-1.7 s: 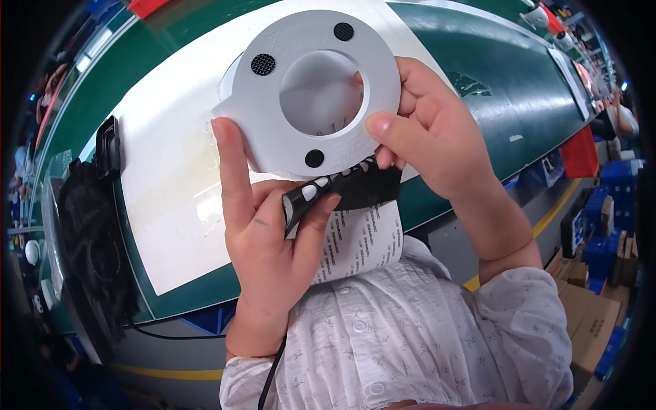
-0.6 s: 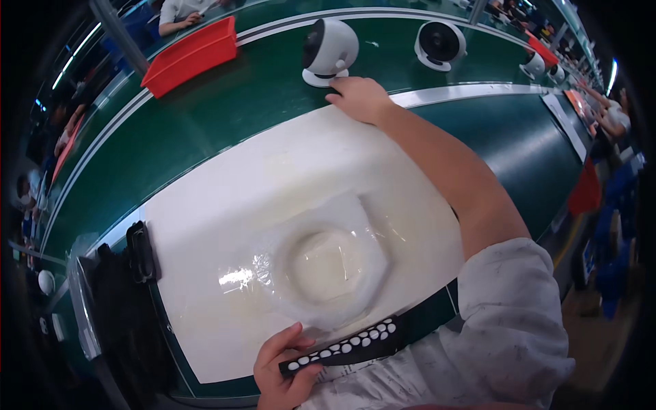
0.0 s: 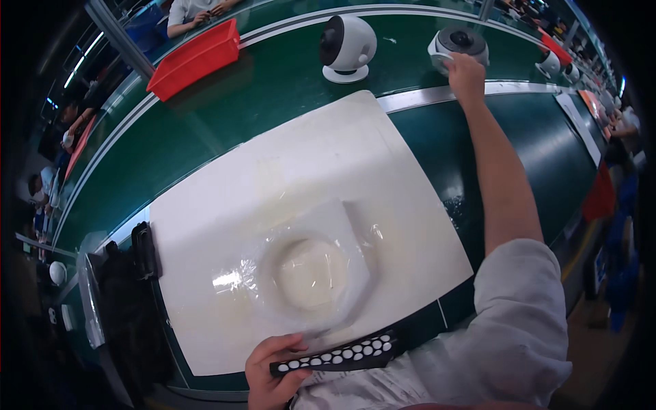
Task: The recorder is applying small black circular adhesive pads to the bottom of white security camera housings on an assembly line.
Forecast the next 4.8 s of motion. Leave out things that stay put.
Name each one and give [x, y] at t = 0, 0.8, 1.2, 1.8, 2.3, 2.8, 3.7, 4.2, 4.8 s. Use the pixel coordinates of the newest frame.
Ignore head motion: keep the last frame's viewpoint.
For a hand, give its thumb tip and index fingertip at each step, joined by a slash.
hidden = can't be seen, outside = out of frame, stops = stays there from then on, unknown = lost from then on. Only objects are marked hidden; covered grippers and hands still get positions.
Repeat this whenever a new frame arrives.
white camera housing: [458, 49] [293, 321] [297, 291] [297, 291] [297, 291] [297, 291] [288, 286] [290, 290] [287, 291]
sheet of black adhesive pads: [336, 359] [323, 354] [321, 352] [322, 359] [307, 367] [355, 347] stops
left hand: [313, 373]/[289, 337] [295, 362]/[279, 346] [288, 359]/[272, 341] [312, 366]/[292, 359] [321, 357]/[305, 354] [331, 348]/[318, 353] [335, 344]/[329, 338] [338, 344]/[333, 341] [344, 344]/[335, 340]
right hand: [449, 62]/[452, 54] [307, 277]/[293, 229] [322, 268]/[298, 207] [356, 349]/[333, 346] [347, 356]/[320, 380] [319, 245]/[285, 254] [340, 305]/[266, 344] [283, 262]/[231, 236] [305, 273]/[244, 284]

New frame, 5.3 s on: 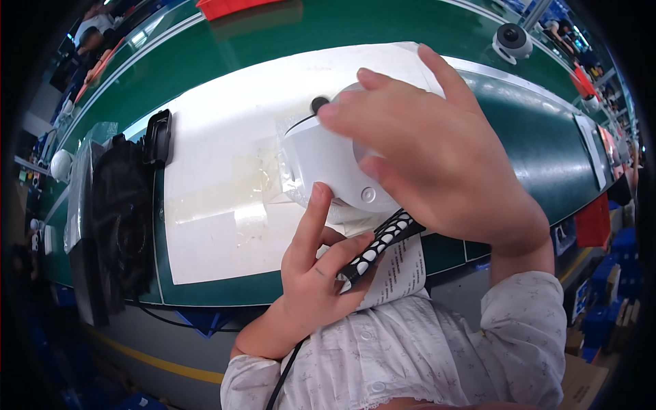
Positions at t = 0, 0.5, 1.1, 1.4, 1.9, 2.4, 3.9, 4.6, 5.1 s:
white camera housing: [336, 154] [344, 144] [344, 143] [349, 140] [351, 137] [367, 141] [359, 136] [363, 84] [370, 5]
sheet of black adhesive pads: [385, 249] [383, 246] [381, 241] [379, 244] [372, 249] [358, 238] [377, 238] [346, 260] [333, 263]
left hand: [366, 254]/[364, 231] [366, 247]/[364, 223] [367, 243]/[363, 221] [369, 244]/[366, 222] [367, 240]/[352, 230] [370, 242]/[345, 237] [366, 232]/[341, 234] [330, 274]/[300, 274] [315, 283]/[299, 267]
right hand: [388, 158]/[348, 130] [394, 193]/[390, 190] [398, 201]/[388, 187] [393, 221]/[382, 189] [402, 231]/[379, 189] [383, 283]/[377, 290] [443, 228]/[401, 204] [385, 32]/[374, 41] [359, 38]/[361, 36]

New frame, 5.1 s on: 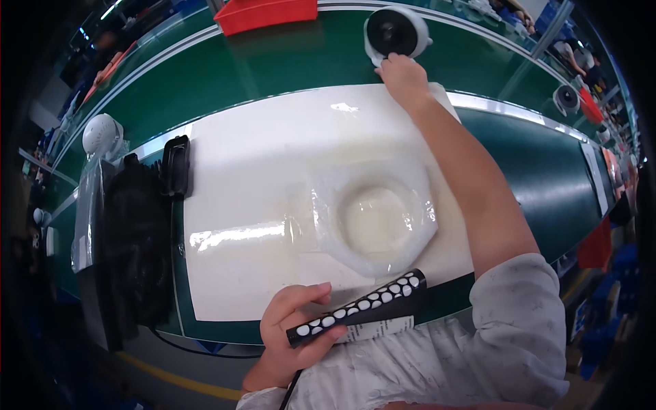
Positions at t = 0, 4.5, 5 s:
white camera housing: [396, 36] [547, 95] [547, 95]
sheet of black adhesive pads: [361, 311] [377, 297] [377, 296]
left hand: [344, 328]/[329, 313] [364, 313]/[345, 299] [361, 304]/[347, 296]

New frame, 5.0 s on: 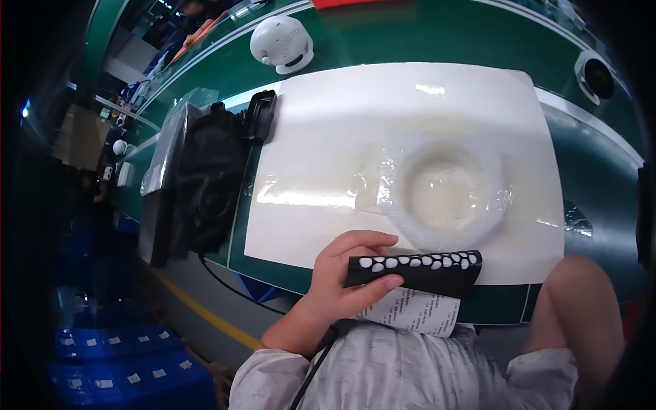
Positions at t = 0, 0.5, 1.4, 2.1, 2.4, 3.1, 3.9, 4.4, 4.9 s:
white camera housing: [281, 43] [281, 43] [359, 34] [432, 169] [444, 185] stops
sheet of black adhesive pads: [415, 277] [398, 286] [321, 266] [357, 296] [376, 295] [401, 291] [394, 305] [400, 298] [409, 293]
left hand: [396, 281]/[385, 268] [374, 289]/[376, 256] [306, 265]/[301, 240] [333, 287]/[329, 260] [350, 285]/[353, 258] [380, 285]/[365, 286] [383, 296]/[363, 302] [393, 291]/[368, 299] [403, 292]/[387, 297]

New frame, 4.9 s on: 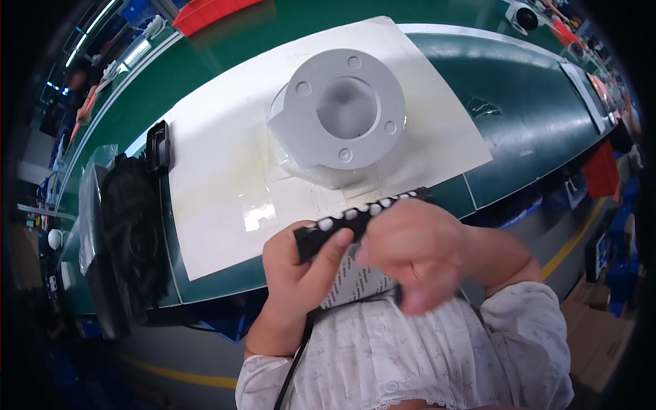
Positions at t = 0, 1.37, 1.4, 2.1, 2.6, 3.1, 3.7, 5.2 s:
white camera housing: [338, 111] [328, 130] [326, 131] [306, 126] [313, 124] [320, 123] [326, 125] [339, 122]
sheet of black adhesive pads: [351, 231] [376, 229] [375, 230] [368, 239] [369, 228] stops
left hand: [345, 232]/[332, 245] [356, 247]/[347, 232] [356, 246]/[346, 231] [357, 241]/[345, 227] [349, 232]/[333, 218] [355, 231]/[335, 216] [363, 234]/[335, 227] [359, 228]/[336, 215]
right hand: [391, 297]/[365, 268] [350, 95]/[302, 2] [340, 100]/[288, 15] [369, 161]/[313, 120] [363, 175]/[359, 165] [382, 220]/[364, 169] [378, 221]/[372, 161] [407, 125]/[392, 70]

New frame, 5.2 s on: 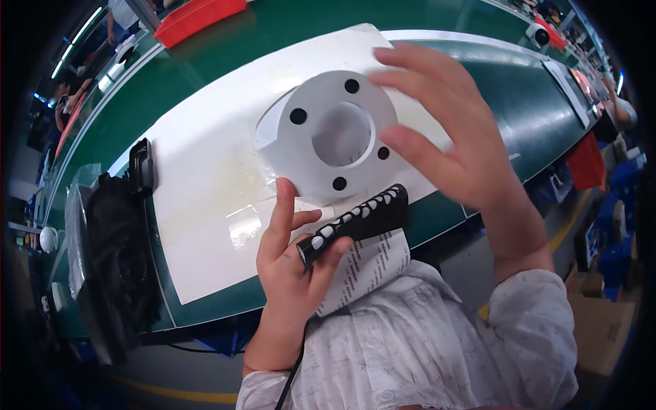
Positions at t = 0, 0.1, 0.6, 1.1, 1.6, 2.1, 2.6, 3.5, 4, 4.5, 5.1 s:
white camera housing: [328, 135] [329, 137] [234, 18] outside outside stops
sheet of black adhesive pads: [361, 236] [361, 237] [367, 247] [369, 243] [348, 240] [246, 215] [256, 192] [258, 199] [257, 206] [259, 210] [259, 215]
left hand: [352, 241]/[327, 229] [351, 243]/[329, 229] [353, 267]/[332, 253] [356, 264]/[336, 248] [320, 235]/[297, 197] [143, 142]/[158, 152] [200, 132]/[172, 124] [227, 141]/[195, 118] [190, 148]/[186, 135] [208, 199]/[207, 182] [222, 164]/[188, 132]
right hand: [397, 136]/[381, 82] [346, 105]/[334, 56] [273, 9]/[278, 12] [310, 46]/[314, 33] [327, 58]/[330, 42] [346, 67]/[346, 57] stops

